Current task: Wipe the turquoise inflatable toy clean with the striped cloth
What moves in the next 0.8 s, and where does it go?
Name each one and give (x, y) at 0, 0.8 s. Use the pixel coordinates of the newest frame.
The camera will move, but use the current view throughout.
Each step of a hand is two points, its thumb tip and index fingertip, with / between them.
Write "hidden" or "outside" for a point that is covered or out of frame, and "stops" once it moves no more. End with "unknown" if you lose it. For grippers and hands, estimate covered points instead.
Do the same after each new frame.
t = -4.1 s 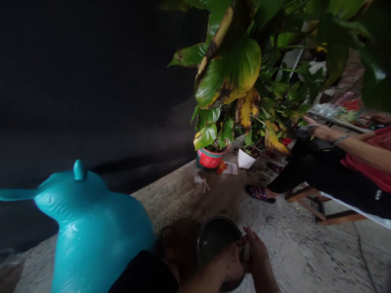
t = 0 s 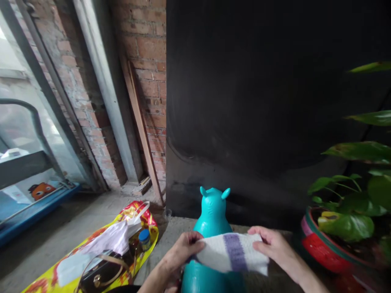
white cloth with purple stripes: (231, 252) (216, 267)
left hand: (207, 244)/(205, 246) (197, 283)/(202, 275)
right hand: (253, 240)/(248, 236) outside

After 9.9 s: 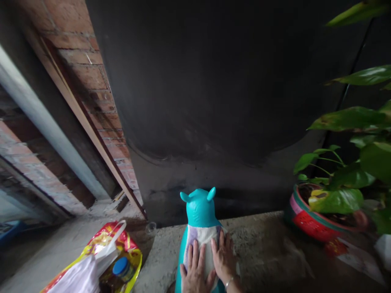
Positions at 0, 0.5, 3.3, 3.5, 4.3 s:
white cloth with purple stripes: (206, 251) (211, 284) (196, 280) outside outside
left hand: (208, 271)/(202, 247) outside/(202, 280) unknown

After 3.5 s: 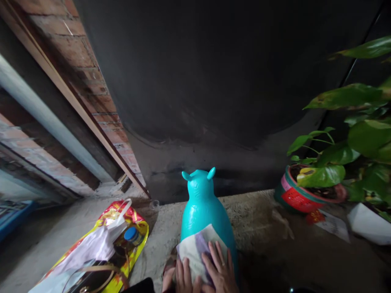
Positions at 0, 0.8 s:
white cloth with purple stripes: (200, 254) (211, 255)
left hand: (198, 275)/(188, 257) (208, 278)/(206, 252)

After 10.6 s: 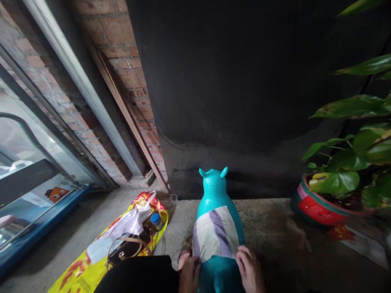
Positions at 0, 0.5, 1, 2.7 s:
white cloth with purple stripes: (216, 234) (218, 244) (217, 241) (216, 224)
left hand: (199, 263)/(199, 260) (190, 269)/(195, 263) (191, 218)/(194, 219) (208, 232)/(204, 222)
right hand: (238, 257)/(236, 256) (249, 260)/(245, 254) (245, 214)/(241, 214) (218, 233)/(216, 221)

